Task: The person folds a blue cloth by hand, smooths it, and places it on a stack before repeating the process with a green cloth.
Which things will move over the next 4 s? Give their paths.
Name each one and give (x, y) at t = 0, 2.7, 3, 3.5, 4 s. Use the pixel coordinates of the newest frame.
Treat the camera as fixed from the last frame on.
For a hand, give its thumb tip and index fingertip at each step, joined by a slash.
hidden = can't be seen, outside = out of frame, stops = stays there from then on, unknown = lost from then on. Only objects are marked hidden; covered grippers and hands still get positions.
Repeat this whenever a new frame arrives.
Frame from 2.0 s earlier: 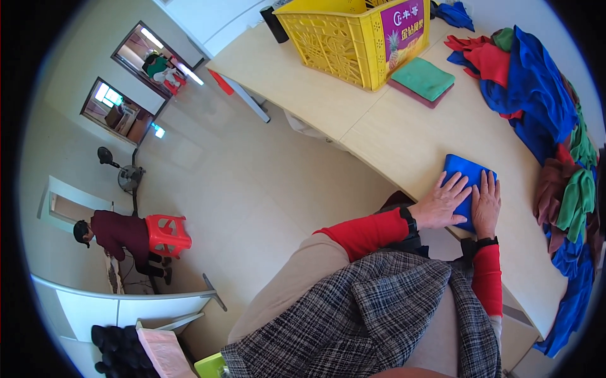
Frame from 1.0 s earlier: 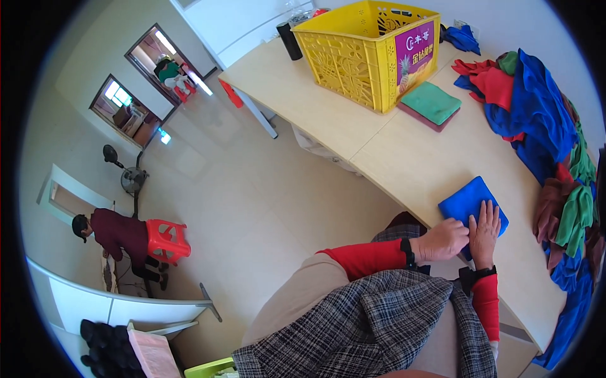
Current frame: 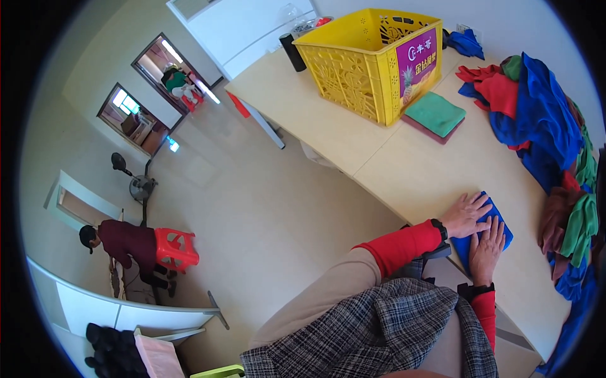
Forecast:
folded blue cloth: (480, 231) (494, 241) (480, 230) stops
right hand: (477, 234)/(493, 218) (529, 243)/(536, 226) (468, 228)/(486, 213) (479, 234)/(500, 225) (496, 230)/(508, 224)

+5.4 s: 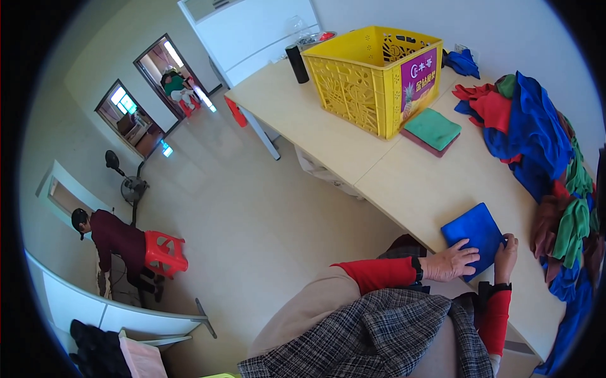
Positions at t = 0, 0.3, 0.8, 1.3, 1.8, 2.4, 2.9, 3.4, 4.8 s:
folded blue cloth: (473, 239) (473, 239) (474, 241) (475, 242) (474, 244) (472, 241) (461, 247) (429, 238) (439, 128)
left hand: (464, 274)/(470, 272) (465, 271)/(469, 265) (468, 249)/(475, 227) (474, 242)/(477, 220) (486, 243)/(487, 218) (465, 229)/(463, 208) (438, 263)/(433, 262) (424, 239)/(429, 232) (429, 140)/(429, 139)
right hand: (504, 245)/(506, 237) (504, 241)/(505, 232) (475, 234)/(484, 220) (481, 239)/(491, 225) (481, 240)/(492, 225) (484, 242)/(496, 228) (473, 248)/(488, 234) (458, 254)/(472, 238) (482, 270)/(495, 257)

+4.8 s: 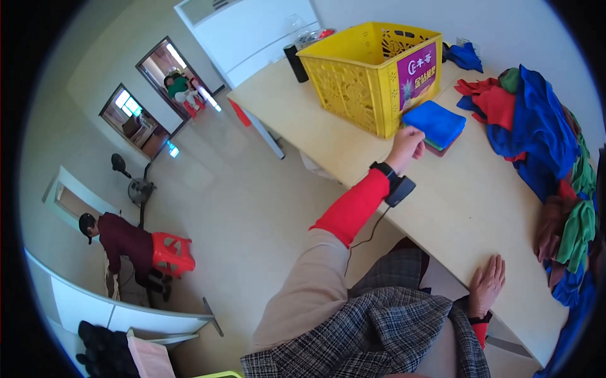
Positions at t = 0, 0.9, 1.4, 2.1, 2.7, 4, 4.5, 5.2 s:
green cloth: (579, 234) (579, 234) (579, 234) (587, 231) hidden (443, 214) (462, 217) (485, 235)
brown cloth: (565, 256) (565, 256) (565, 256) (565, 256) (565, 256) (559, 276) (573, 280) (573, 280)
left hand: (423, 137)/(423, 136) (248, 106)/(222, 80) (396, 200)/(400, 191) (436, 232)/(439, 231) (443, 232)/(444, 232) (430, 194)/(432, 187) (450, 183)/(453, 176) (464, 207)/(460, 199)
right hand: (483, 270)/(496, 257) (483, 266)/(495, 252) (481, 266)/(490, 254) (578, 211)/(585, 209) unknown

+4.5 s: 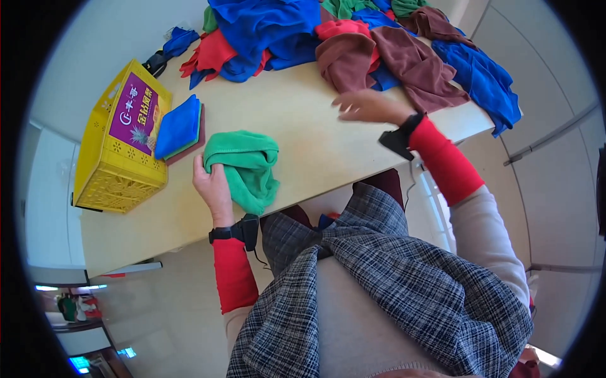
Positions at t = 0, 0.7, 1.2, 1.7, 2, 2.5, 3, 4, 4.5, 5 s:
green cloth: (243, 168) (262, 159) (265, 170) (266, 144) (257, 133) (263, 139) (269, 134) (276, 123) (275, 146) (277, 175)
left hand: (216, 157)/(213, 150) (239, 159)/(230, 158) (210, 167)/(206, 169) (176, 143)/(176, 144) (137, 148)/(137, 146) (114, 162)/(114, 159) (110, 164)/(113, 158) (107, 151)/(108, 149) (150, 235)/(152, 226) (174, 233)/(177, 228)
right hand: (341, 118)/(335, 104) (285, 106)/(280, 108) (307, 125)/(302, 120) (348, 93)/(344, 90) (360, 75)/(359, 73) (397, 63)/(397, 62) (409, 52)/(409, 51) (425, 23)/(419, 23) (430, 101)/(423, 99) (403, 123)/(398, 122)

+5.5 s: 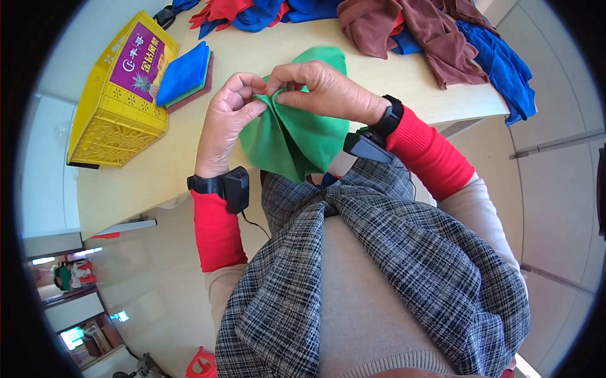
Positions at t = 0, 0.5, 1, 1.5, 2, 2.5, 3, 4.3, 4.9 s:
green cloth: (295, 123) (291, 129) (292, 114) (286, 95) (301, 80) (286, 78) (281, 60) (308, 96) (300, 97)
left hand: (263, 104)/(263, 85) (272, 109)/(275, 80) (304, 161)/(297, 157) (276, 178)/(267, 172) (210, 165)/(197, 159) (138, 132)/(125, 132) (127, 77)/(125, 78) (255, 151)/(253, 143) (222, 126)/(222, 121)
right hand: (281, 102)/(269, 94) (287, 106)/(264, 104) (272, 64)/(261, 60) (290, 12)/(287, 9) outside outside outside (262, 148)/(258, 139) (378, 118)/(376, 103)

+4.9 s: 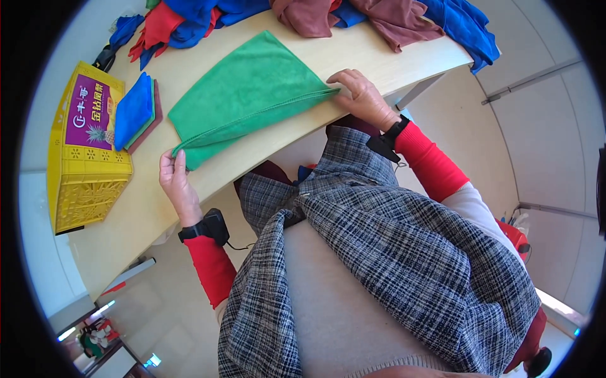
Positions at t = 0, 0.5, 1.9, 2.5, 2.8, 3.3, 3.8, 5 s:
green cloth: (248, 99) (248, 97) (228, 99) (211, 98) (218, 50) (220, 67) (240, 102) (243, 103)
left hand: (180, 153)/(178, 148) (178, 155)/(178, 153) (159, 167)/(155, 163) (80, 138)/(81, 128) (106, 76)/(107, 74) (169, 148)/(167, 142) (203, 190)/(200, 184) (219, 144)/(199, 134)
right hand: (337, 97)/(331, 82) (334, 102)/(330, 87) (329, 70)/(327, 65) outside outside (302, 47)/(300, 42) (332, 102)/(328, 98) (314, 75)/(311, 56)

